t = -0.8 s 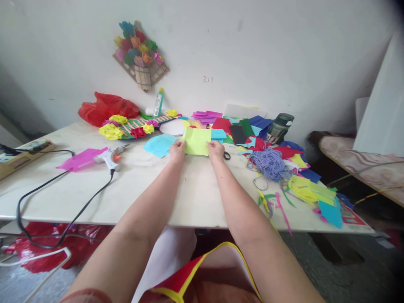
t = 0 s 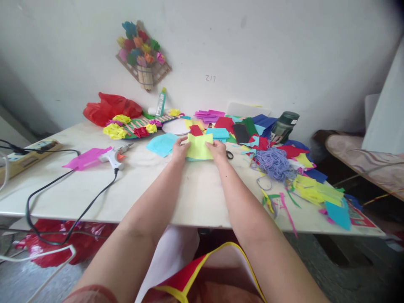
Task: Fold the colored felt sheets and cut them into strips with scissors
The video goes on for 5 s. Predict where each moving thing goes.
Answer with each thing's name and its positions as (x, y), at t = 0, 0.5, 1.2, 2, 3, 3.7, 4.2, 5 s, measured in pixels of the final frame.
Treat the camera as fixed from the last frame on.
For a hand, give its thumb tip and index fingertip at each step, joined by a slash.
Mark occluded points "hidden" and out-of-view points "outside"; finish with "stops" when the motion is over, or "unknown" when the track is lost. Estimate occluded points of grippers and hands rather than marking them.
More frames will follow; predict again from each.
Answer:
yellow sheet: (199, 146) (199, 147) (200, 147) (204, 145) (206, 141) (206, 143) (212, 139) (219, 135)
light blue sheet: (199, 160) (199, 161) (198, 160) (198, 158) (206, 154) (208, 155) (205, 150) (207, 147)
light blue sheet: hidden hidden hidden hidden (200, 155) (167, 139) stops
left hand: (191, 142)/(188, 138) (191, 142)/(187, 140) (191, 140)/(190, 137) (195, 141)/(192, 135) (201, 152)/(198, 136) (159, 145)/(157, 139) (172, 139)/(172, 135) (206, 159)/(208, 155)
right hand: (206, 142)/(208, 147) (207, 142)/(210, 147) (212, 140)/(211, 136) (216, 139)/(214, 141) (222, 139)/(220, 141) (222, 140)/(220, 142) (226, 139)/(224, 140) (229, 142)/(232, 138)

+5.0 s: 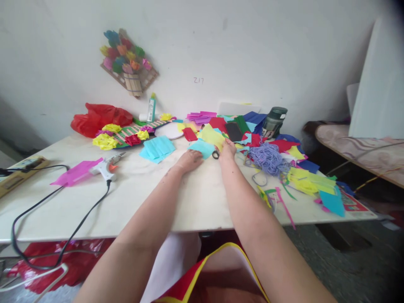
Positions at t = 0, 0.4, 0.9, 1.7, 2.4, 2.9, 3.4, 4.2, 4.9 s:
yellow sheet: (211, 136) (213, 137) (209, 140) (205, 150) stops
light blue sheet: (201, 149) (198, 151) (194, 151) (192, 151) (189, 148) (188, 146) (190, 146) (195, 148) (194, 147)
left hand: (202, 161)/(204, 157) (193, 159)/(194, 158) (191, 159)/(194, 155) (190, 156)/(193, 155) (186, 138)/(190, 145) (179, 143)/(180, 142) (179, 143)/(182, 141) (182, 141)/(182, 143) (179, 140)/(178, 147)
right hand: (223, 142)/(225, 137) (223, 143)/(224, 137) (214, 144)/(217, 138) (195, 148)/(198, 155) (191, 149)/(188, 150) (202, 140)/(200, 142) (202, 141)/(201, 144) (212, 139)/(211, 144) (212, 138)/(209, 142)

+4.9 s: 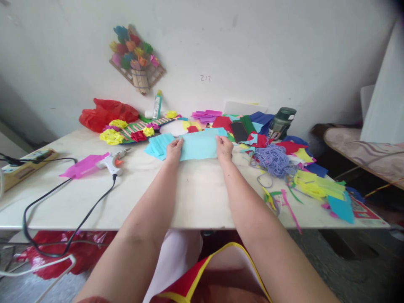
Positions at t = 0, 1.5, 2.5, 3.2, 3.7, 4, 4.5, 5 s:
yellow sheet: (211, 149) (211, 149) (211, 149) (211, 149) (211, 149) (211, 145) (216, 140) (215, 128)
light blue sheet: (199, 146) (202, 145) (199, 141) (188, 141) (187, 142) (188, 143) (190, 143) (195, 147)
left hand: (184, 137)/(183, 144) (190, 143)/(188, 147) (190, 144)/(189, 145) (178, 139)/(174, 144) (175, 139)/(172, 144) unknown
right hand: (217, 136)/(214, 141) (220, 138)/(219, 141) (215, 146)/(211, 141) (215, 146)/(211, 141) (215, 151)/(219, 149) (211, 157)/(207, 151) (222, 144)/(219, 144) (209, 138)/(206, 138)

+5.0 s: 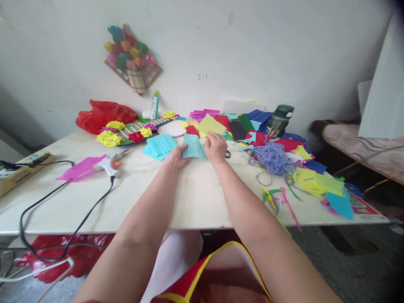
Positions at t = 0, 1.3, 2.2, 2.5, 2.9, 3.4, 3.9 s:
yellow sheet: (211, 127) (191, 142) (191, 148) (194, 151) stops
light blue sheet: (193, 146) hidden (183, 140) (182, 152) (182, 152) (182, 152) hidden
right hand: (207, 138)/(204, 137) (190, 154)/(187, 155) (194, 156)/(186, 148) (206, 144)/(204, 138) (209, 146)/(211, 150) (208, 144)/(209, 148) (207, 141)/(207, 144)

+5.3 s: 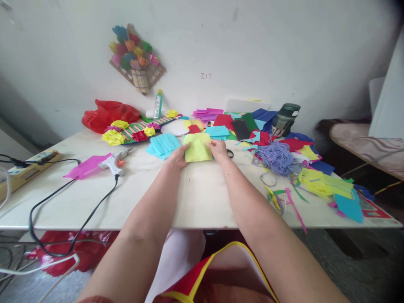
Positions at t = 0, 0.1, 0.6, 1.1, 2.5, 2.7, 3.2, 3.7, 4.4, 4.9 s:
yellow sheet: (198, 147) (198, 147) (198, 148) (195, 148) (192, 149) (190, 149) (191, 149) (192, 151) (187, 151) (188, 151)
light blue sheet: hidden hidden hidden hidden (213, 149) (213, 149) (214, 147) (206, 150) (200, 149) (204, 150)
left hand: (191, 144)/(195, 142) (191, 145)/(195, 141) (192, 147)/(196, 142) (191, 146)/(196, 142) (186, 139)/(196, 137) (190, 143)/(196, 139) (191, 142)/(194, 139) (185, 143)/(188, 141) (180, 145)/(181, 141) (182, 146)/(181, 144)
right hand: (206, 143)/(208, 147) (206, 143)/(209, 148) (207, 145)/(207, 141) (200, 144)/(200, 133) (187, 153)/(189, 141) (187, 153)/(189, 141) (193, 150)/(194, 137) (205, 141)/(208, 137) (203, 153)/(201, 150) (208, 155)/(206, 153)

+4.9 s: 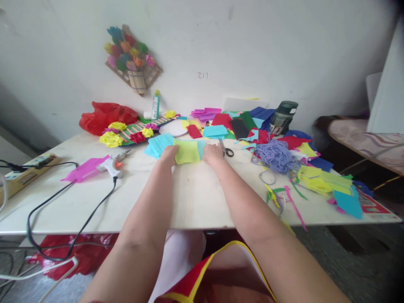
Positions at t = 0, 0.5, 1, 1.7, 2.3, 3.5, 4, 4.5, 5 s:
right hand: (206, 155)/(204, 153) (199, 149)/(199, 141) (186, 161)/(193, 144) (186, 169)/(190, 146) (185, 166)/(190, 147) (194, 158)/(193, 148) (188, 157)/(189, 149) stops

